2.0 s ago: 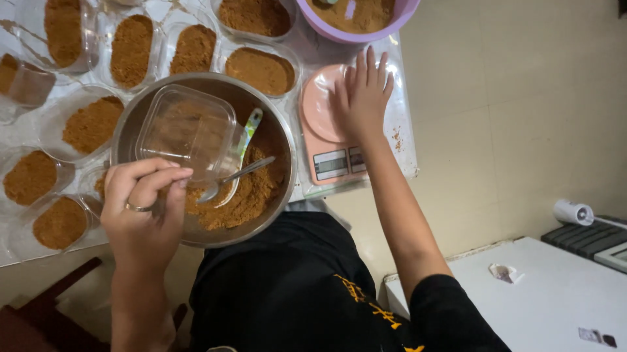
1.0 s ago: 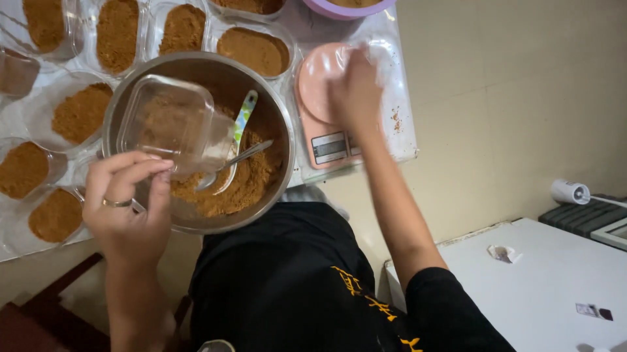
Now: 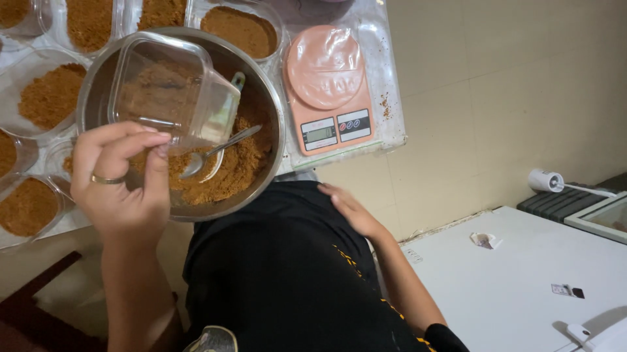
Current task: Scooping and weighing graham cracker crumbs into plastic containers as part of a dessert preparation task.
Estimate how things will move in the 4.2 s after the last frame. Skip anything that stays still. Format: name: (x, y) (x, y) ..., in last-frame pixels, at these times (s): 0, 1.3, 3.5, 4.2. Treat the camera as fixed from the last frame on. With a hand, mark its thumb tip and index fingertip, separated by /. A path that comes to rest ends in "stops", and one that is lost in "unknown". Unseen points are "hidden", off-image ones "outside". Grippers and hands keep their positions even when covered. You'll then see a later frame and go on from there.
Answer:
clear square plastic container: (171, 95) (220, 128) (333, 90) (345, 78)
left hand: (161, 143)/(159, 144) (210, 183)/(215, 174) unknown
right hand: (333, 198)/(322, 187) (324, 171)/(310, 135) (346, 116)/(348, 112) (349, 105)/(351, 100)

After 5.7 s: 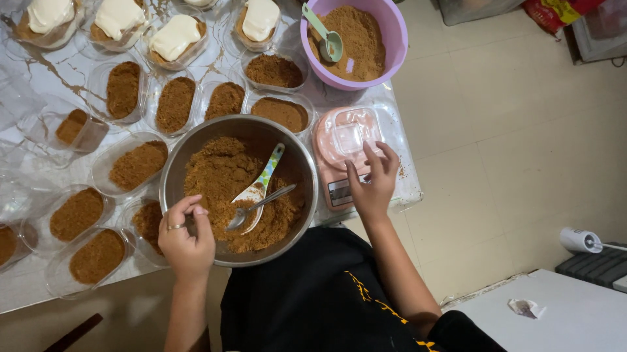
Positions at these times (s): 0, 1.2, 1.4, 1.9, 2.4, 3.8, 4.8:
white rice paddle with green patterned handle: (258, 187) (258, 187) (258, 187) (258, 187) (257, 187) (268, 175) (254, 180)
left hand: (197, 206)/(196, 197) (204, 204)/(206, 198) (203, 203)/(206, 199) (199, 205)/(201, 200) (188, 208)/(184, 199) (191, 208)/(186, 205) (189, 211)/(184, 208)
right hand: (348, 162)/(362, 145) (461, 194)/(463, 194) (459, 195)/(461, 194) (361, 194)/(368, 186) (258, 174)/(257, 173) (285, 181)/(265, 166) (263, 180)/(269, 178)

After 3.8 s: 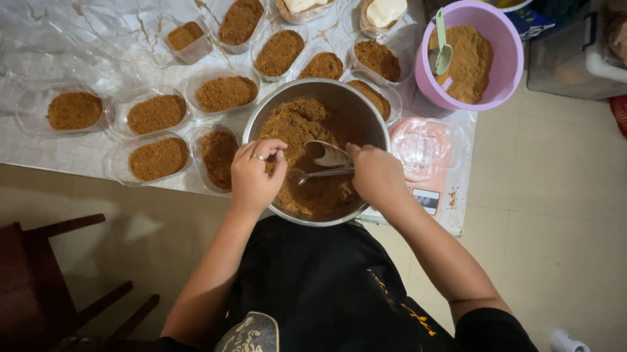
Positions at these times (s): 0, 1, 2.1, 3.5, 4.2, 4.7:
metal spoon: (319, 174) (319, 174) hidden hidden (361, 169) (400, 167)
white rice paddle with green patterned handle: (341, 156) (319, 156) (342, 137) (359, 147) stops
right hand: (363, 167)/(350, 146) (332, 159)/(337, 160) (336, 162)/(331, 157) (349, 178)/(344, 177) (375, 173)/(373, 166) (419, 176)/(416, 168)

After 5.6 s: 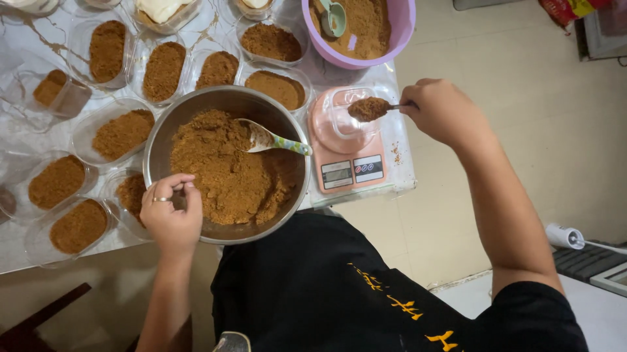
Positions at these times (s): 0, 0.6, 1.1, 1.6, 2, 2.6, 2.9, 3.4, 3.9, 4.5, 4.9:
metal spoon: (389, 108) (370, 95) (386, 103) (304, 160) (255, 167) (261, 179) (277, 175) (299, 161) (362, 122) (385, 114) (385, 113)
right hand: (403, 108)/(406, 105) (393, 98)/(389, 100) (406, 103)/(407, 104) (336, 163)/(326, 154) (269, 173)/(264, 166) (283, 176)/(269, 172) (299, 171)/(286, 167) (322, 160)/(309, 154) (386, 126)/(374, 118) (403, 119)/(397, 114) (401, 118)/(398, 118)

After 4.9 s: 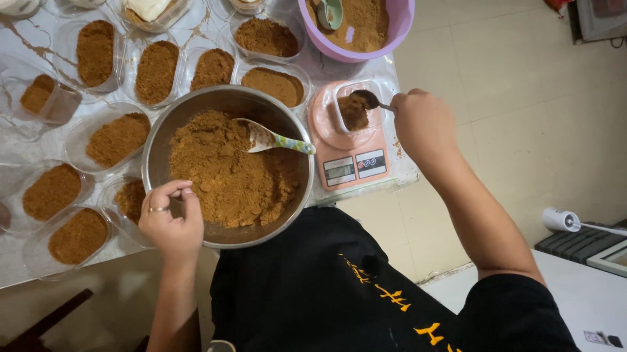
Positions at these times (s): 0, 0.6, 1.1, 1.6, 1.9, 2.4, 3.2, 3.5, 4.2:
metal spoon: (382, 106) (393, 109) (394, 110) (392, 103) (273, 183) (254, 180) (385, 104) (396, 96) (400, 100)
right hand: (399, 111)/(396, 110) (410, 116)/(409, 111) (410, 119)/(409, 110) (411, 117)/(405, 111) (297, 183)/(290, 178) (272, 175)/(273, 175) (410, 115)/(399, 103) (417, 102)/(412, 97) (422, 108)/(418, 100)

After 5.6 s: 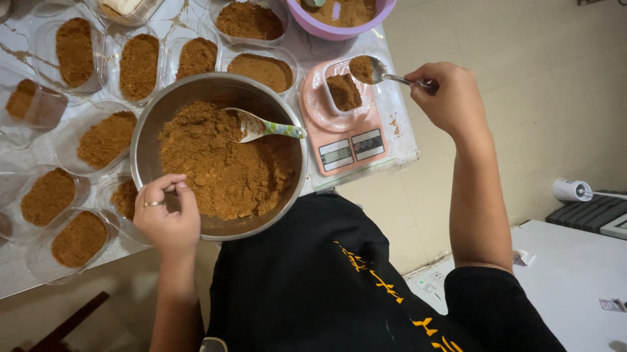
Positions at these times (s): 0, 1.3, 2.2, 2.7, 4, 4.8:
metal spoon: (391, 77) (392, 78) (391, 82) (393, 78) (398, 78) (269, 179)
right hand: (414, 86)/(412, 77) (415, 87)/(411, 77) (414, 86)/(412, 78) (415, 88)/(412, 79) (418, 90)/(416, 80) (299, 190)/(289, 174)

